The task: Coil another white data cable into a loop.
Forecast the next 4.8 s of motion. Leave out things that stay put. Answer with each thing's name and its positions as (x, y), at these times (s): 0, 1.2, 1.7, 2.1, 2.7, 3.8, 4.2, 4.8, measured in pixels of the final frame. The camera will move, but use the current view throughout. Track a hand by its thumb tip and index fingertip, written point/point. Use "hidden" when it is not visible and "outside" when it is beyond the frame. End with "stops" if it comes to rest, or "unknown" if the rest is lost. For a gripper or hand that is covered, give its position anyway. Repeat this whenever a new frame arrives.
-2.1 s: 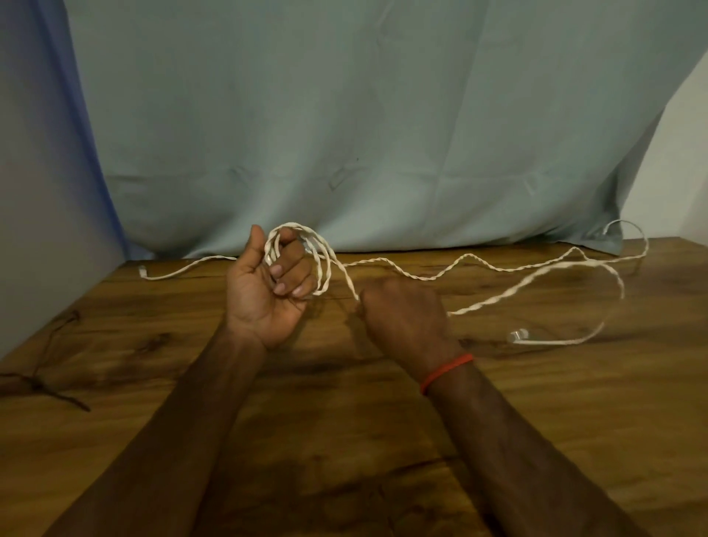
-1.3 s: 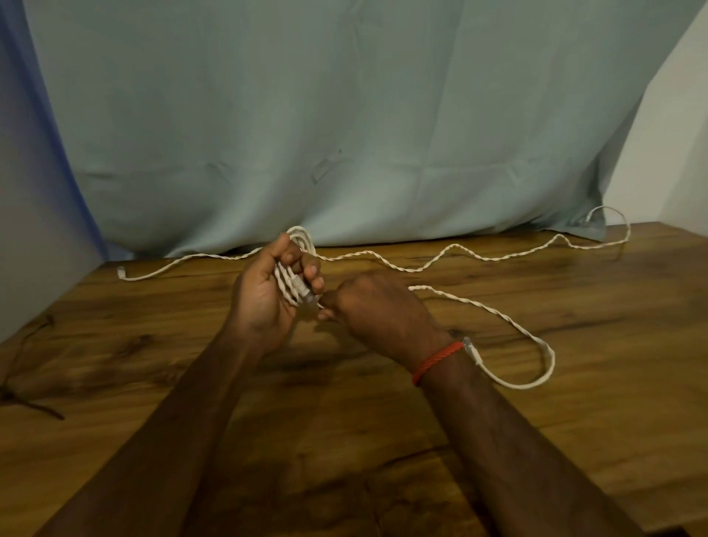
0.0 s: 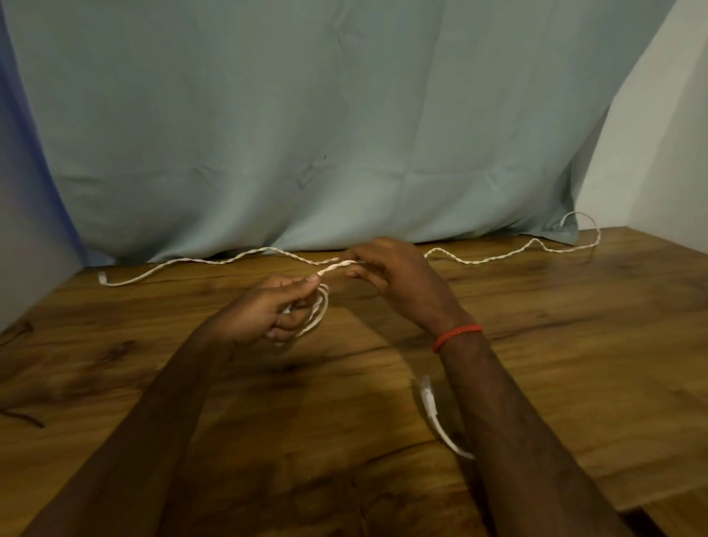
white twisted data cable: (314, 304) (261, 268) (280, 256) (293, 266) (306, 284) (276, 265) (271, 261) (290, 244)
left hand: (322, 275)/(304, 306) (244, 224)/(283, 221) (260, 232)/(307, 230) (332, 301)/(310, 274) (324, 278)/(315, 312) (244, 233)/(255, 255) (231, 224)/(261, 240) (310, 246)/(320, 252)
right hand: (346, 271)/(344, 266) (302, 345)/(299, 337) (312, 319)/(311, 315) (339, 297)/(339, 287) (400, 220)/(386, 211) (359, 245)/(367, 267) (321, 305)/(316, 288) (309, 292)/(292, 298)

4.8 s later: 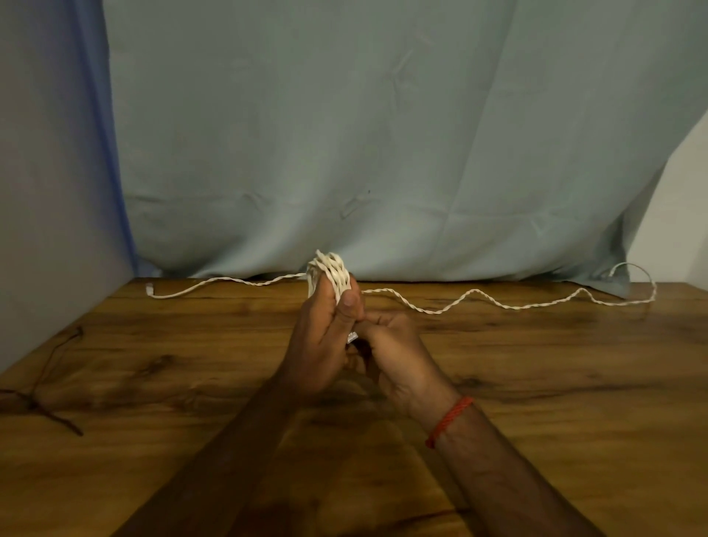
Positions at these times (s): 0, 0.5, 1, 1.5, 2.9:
white twisted data cable: (332, 277) (318, 294) (334, 299) (342, 367) (363, 340)
left hand: (355, 282)/(362, 287) (280, 257)/(312, 282) (258, 250)/(336, 299) (301, 261)/(353, 323) (355, 298)/(352, 319)
right hand: (345, 325)/(328, 330) (311, 334)/(341, 332) (316, 350)/(349, 343) (333, 319)/(324, 300) (361, 293)/(356, 284)

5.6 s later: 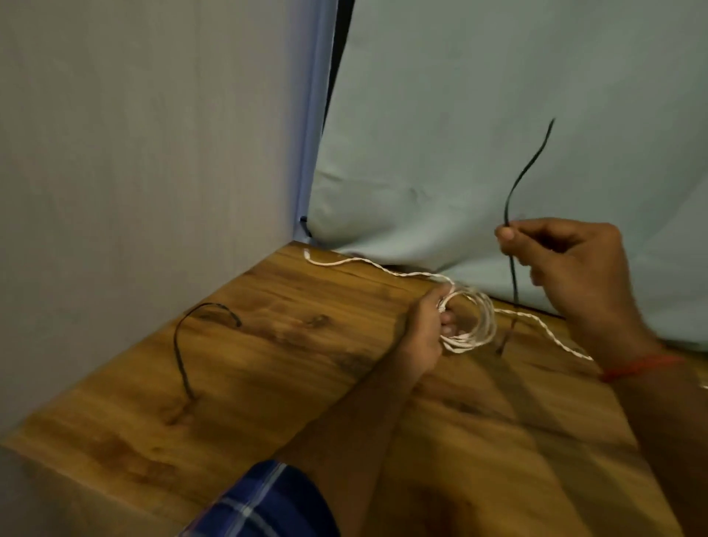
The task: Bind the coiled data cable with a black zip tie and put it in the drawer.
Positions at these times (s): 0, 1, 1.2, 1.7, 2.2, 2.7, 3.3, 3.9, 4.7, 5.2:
white twisted data cable: (467, 320) (447, 324) (455, 329) (502, 361) (500, 356) (487, 351) (475, 349) (482, 354) (522, 373) (523, 367)
black zip tie: (508, 230) (519, 392) (518, 389) (550, 387) (541, 385) (513, 365) (517, 352) (524, 355) (562, 400) (557, 397)
left hand: (449, 290)/(456, 301) (432, 290)/(442, 291) (441, 291)/(454, 298) (496, 321)/(502, 328) (499, 318)/(506, 325) (486, 303)/(488, 322) (468, 300)/(473, 319) (478, 304)/(485, 324) (542, 334)/(536, 339) (542, 337)/(530, 336)
right hand: (501, 229)/(503, 226) (494, 385)/(518, 398) (492, 381)/(506, 390) (508, 350)/(515, 366) (505, 349)/(503, 344) (495, 379)/(499, 358) (545, 366)/(536, 344) (622, 312)/(618, 292) (575, 314)/(575, 305) (575, 314)/(573, 316)

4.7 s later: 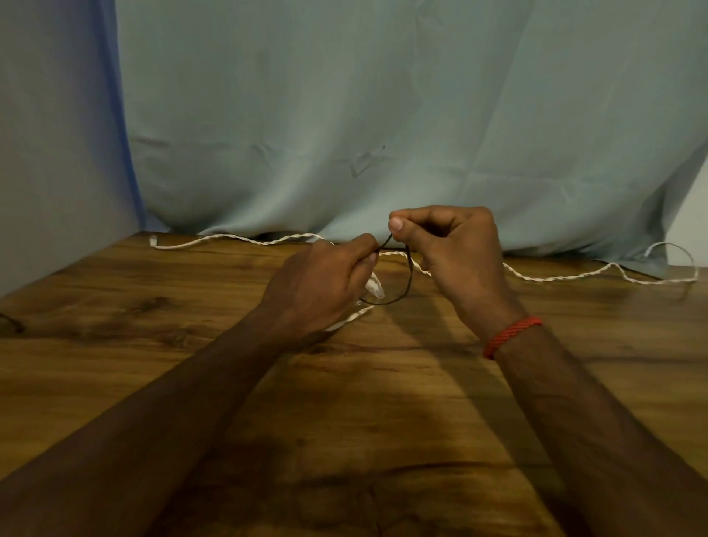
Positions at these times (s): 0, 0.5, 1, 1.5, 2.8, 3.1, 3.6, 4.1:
white twisted data cable: (365, 297) (366, 291) (366, 300) (367, 306) (361, 304) (369, 319) (364, 311) (348, 273)
black zip tie: (382, 303) (380, 303) (376, 294) (375, 279) (400, 235) (425, 240) (389, 215) (308, 195)
left hand: (373, 250)/(374, 259) (372, 253)/(370, 258) (370, 251)/(371, 260) (373, 250)/(382, 265) (378, 253)/(384, 257) (387, 265)/(392, 278) (367, 255)/(376, 268) (328, 233)/(342, 241)
right hand: (395, 221)/(395, 213) (399, 224)/(400, 226) (383, 235)/(383, 240) (386, 230)/(389, 230) (475, 171)/(465, 179) (525, 167)/(512, 174) (420, 204)/(404, 225) (339, 277)/(340, 262)

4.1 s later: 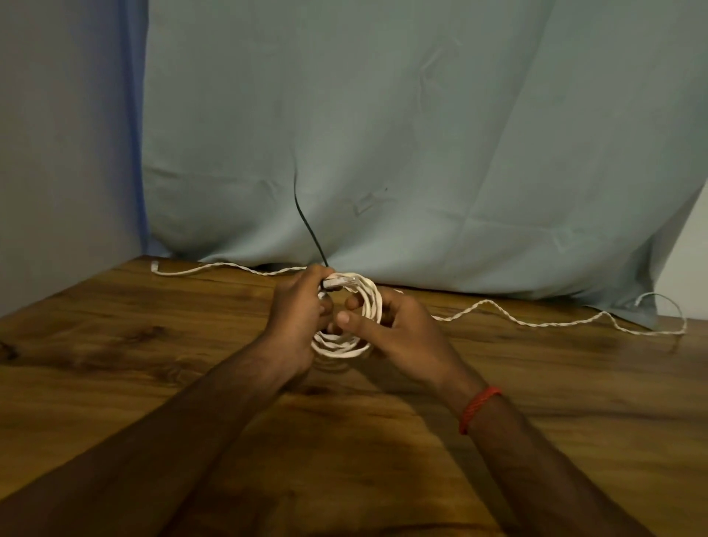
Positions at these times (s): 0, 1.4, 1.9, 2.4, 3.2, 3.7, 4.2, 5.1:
white twisted data cable: (347, 314) (367, 352) (371, 346) (381, 344) (373, 352) (365, 340) (343, 320) (348, 326)
black zip tie: (313, 236) (386, 254) (401, 257) (422, 249) (394, 292) (366, 328) (331, 308) (343, 308)
left hand: (330, 273)/(342, 281) (371, 300)/(365, 319) (387, 293)/(389, 300) (388, 283)/(392, 303) (371, 290)/(378, 291) (356, 277)/(355, 299) (323, 271)/(337, 281) (340, 276)/(341, 300)
right hand: (339, 319)/(340, 304) (381, 269)/(375, 259) (388, 275)/(391, 276) (414, 254)/(418, 254) (383, 292)/(397, 285) (367, 295)/(364, 322) (350, 309)/(350, 298) (346, 317)/(345, 338)

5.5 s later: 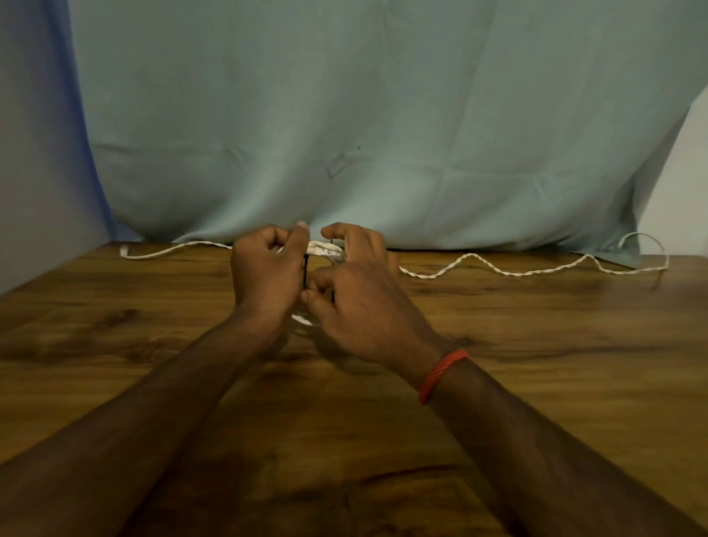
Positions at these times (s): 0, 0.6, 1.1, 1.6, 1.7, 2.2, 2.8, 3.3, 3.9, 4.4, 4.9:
white twisted data cable: (316, 277) (325, 297) (351, 314) (352, 308) (353, 308) (348, 306) (332, 289) (318, 278) (335, 264) (336, 267) (330, 264)
black zip tie: (305, 272) (321, 244) (369, 201) (373, 223) (373, 227) (334, 265) (316, 259) (306, 256) (326, 249) (330, 240) (319, 239)
left hand: (300, 221)/(303, 251) (316, 233)/(322, 254) (350, 243)/(347, 278) (349, 242)/(350, 253) (332, 238)/(351, 253) (322, 248)/(345, 262) (303, 232)/(316, 249) (289, 224)/(307, 240) (316, 230)/(325, 242) (325, 218)/(321, 231) (311, 219)/(313, 229)
right hand: (302, 293)/(310, 308) (327, 229)/(320, 254) (380, 204)/(353, 219) (353, 251)/(354, 241) (351, 257)/(354, 244) (343, 258)/(343, 278) (352, 223)/(353, 233) (318, 273)/(328, 274) (316, 286)/(321, 284) (340, 249)/(330, 271) (336, 238)/(332, 268)

